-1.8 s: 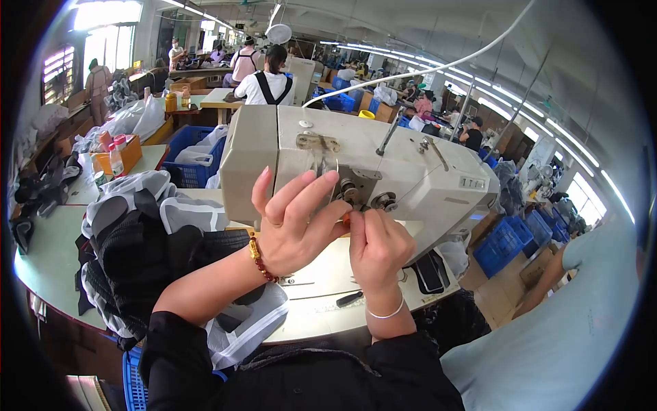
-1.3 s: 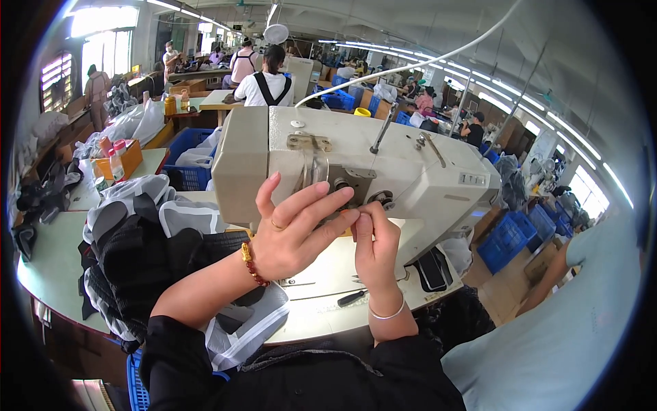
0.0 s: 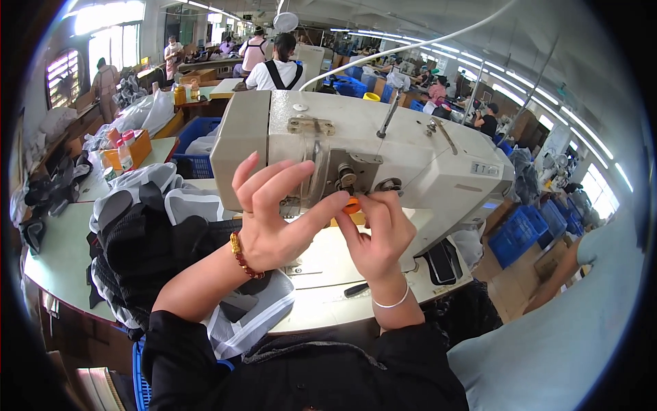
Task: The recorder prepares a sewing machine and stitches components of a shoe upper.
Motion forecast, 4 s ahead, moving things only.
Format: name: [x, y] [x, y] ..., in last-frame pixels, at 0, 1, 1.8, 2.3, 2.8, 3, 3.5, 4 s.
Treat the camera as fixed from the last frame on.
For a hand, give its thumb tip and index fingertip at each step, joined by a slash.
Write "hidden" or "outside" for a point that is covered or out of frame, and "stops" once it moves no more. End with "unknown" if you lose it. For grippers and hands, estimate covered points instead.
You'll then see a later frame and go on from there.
left hand: [323, 206]/[344, 199] [274, 251]/[278, 239] [290, 269]/[294, 262] [301, 298]/[298, 296] [303, 304]/[299, 302] [302, 305]/[299, 302] [298, 306]/[303, 295] [296, 303]/[302, 295]
right hand: [336, 207]/[356, 200] [333, 213]/[360, 197] [344, 217]/[364, 195] [337, 217]/[361, 202] [333, 215]/[360, 201] [345, 219]/[364, 200] [333, 213]/[365, 211] [337, 215]/[365, 201]

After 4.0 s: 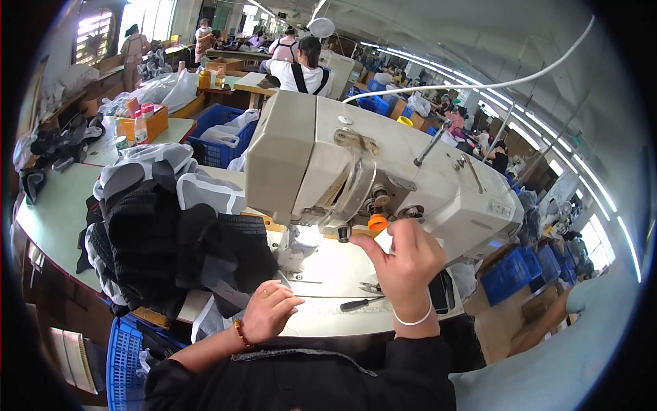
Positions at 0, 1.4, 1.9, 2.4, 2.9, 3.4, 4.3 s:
left hand: [294, 309]/[302, 302] [283, 276]/[274, 294] [286, 287]/[274, 298] [284, 284]/[275, 293] [283, 283]/[273, 292] [284, 291]/[277, 297] [287, 315]/[278, 317]
right hand: [358, 232]/[387, 222] [350, 228]/[386, 223] [351, 227]/[388, 227] [358, 231]/[388, 227] [353, 224]/[386, 228] [301, 276]/[307, 273] [290, 278]/[285, 274]

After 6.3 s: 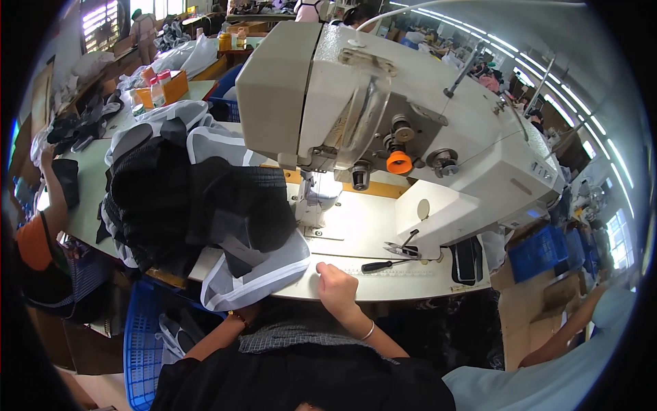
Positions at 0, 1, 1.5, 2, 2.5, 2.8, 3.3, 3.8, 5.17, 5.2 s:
right hand: [324, 274]/[319, 272] [329, 295]/[328, 295] [340, 303]/[332, 302] [389, 269]/[384, 259] [519, 168]/[524, 150] [486, 47]/[471, 48] outside outside/[515, 2] [517, 37]/[502, 38] [529, 58]/[517, 56]

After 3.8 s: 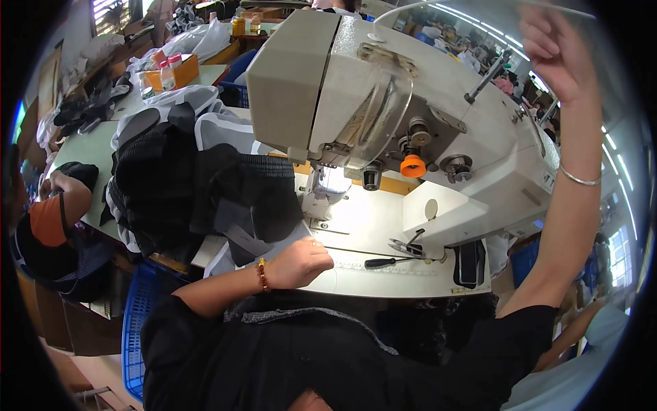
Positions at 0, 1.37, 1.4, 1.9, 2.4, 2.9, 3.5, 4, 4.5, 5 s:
black-handled screwdriver: [388, 262] [388, 262] [388, 262] [384, 262] [392, 263] [449, 271] [451, 256] [446, 264] stops
metal thread snips: [407, 248] [407, 248] [407, 248] [407, 248] [407, 248] [407, 248] [407, 248] [400, 246] [348, 221] [328, 254]
left hand: [326, 269]/[325, 268] [331, 287]/[332, 286] [330, 287]/[331, 287] [312, 305]/[318, 305] [312, 231]/[299, 200] [323, 229]/[315, 205] [317, 228]/[319, 214] [322, 241]/[314, 210] [310, 216]/[316, 212] [321, 222]/[324, 230]
right hand: outside/[540, 10] [540, 47]/[525, 46] [551, 71]/[539, 65] [393, 259]/[393, 257] [373, 268]/[382, 267] [442, 285]/[453, 276] [448, 263]/[455, 256] [405, 254]/[407, 252] [338, 225]/[339, 213] [320, 257]/[327, 241]

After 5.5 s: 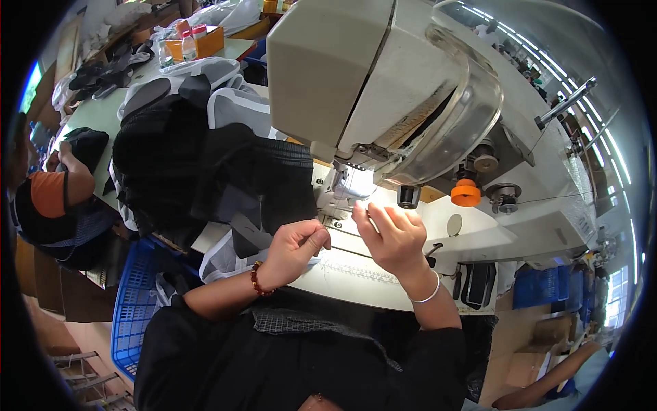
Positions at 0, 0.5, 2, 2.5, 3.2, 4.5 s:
metal thread snips: [364, 209] [367, 238] [379, 248] [381, 246] [404, 258] [415, 264]
black and gray mesh shoe upper: [255, 214] [255, 214] [255, 214] [255, 214] [255, 214] [229, 233]
left hand: [327, 232]/[325, 248] [205, 253]/[201, 268] [244, 297]/[248, 289] [261, 259]/[262, 245] [237, 291]/[243, 275] [151, 173]/[167, 187]
right hand: [362, 215]/[363, 210] [365, 246]/[372, 234] [386, 252]/[385, 246] [387, 251]/[387, 244] [405, 263]/[412, 255] [294, 221]/[295, 203]

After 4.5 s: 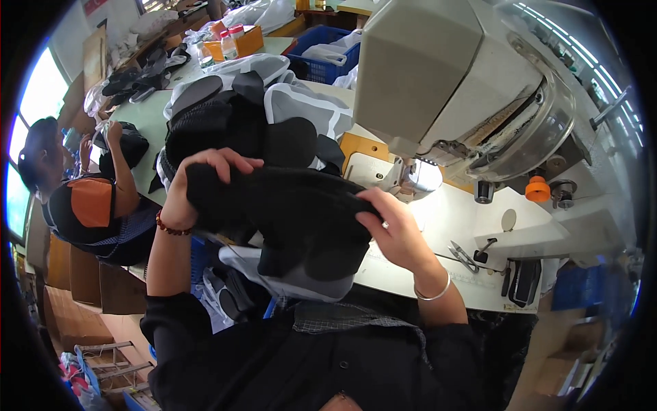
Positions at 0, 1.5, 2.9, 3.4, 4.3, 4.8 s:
black and gray mesh shoe upper: [293, 228] [390, 280] [399, 273] stops
left hand: [213, 168]/[230, 182] [371, 272]/[385, 268] [397, 254]/[405, 249] [396, 258]/[405, 252] [396, 259]/[399, 258] [394, 256]/[401, 251]
right hand: [360, 216]/[361, 198] [407, 255]/[416, 244] [423, 242]/[424, 243] [430, 243]/[434, 242] [425, 237]/[430, 234] [430, 229]/[431, 230]

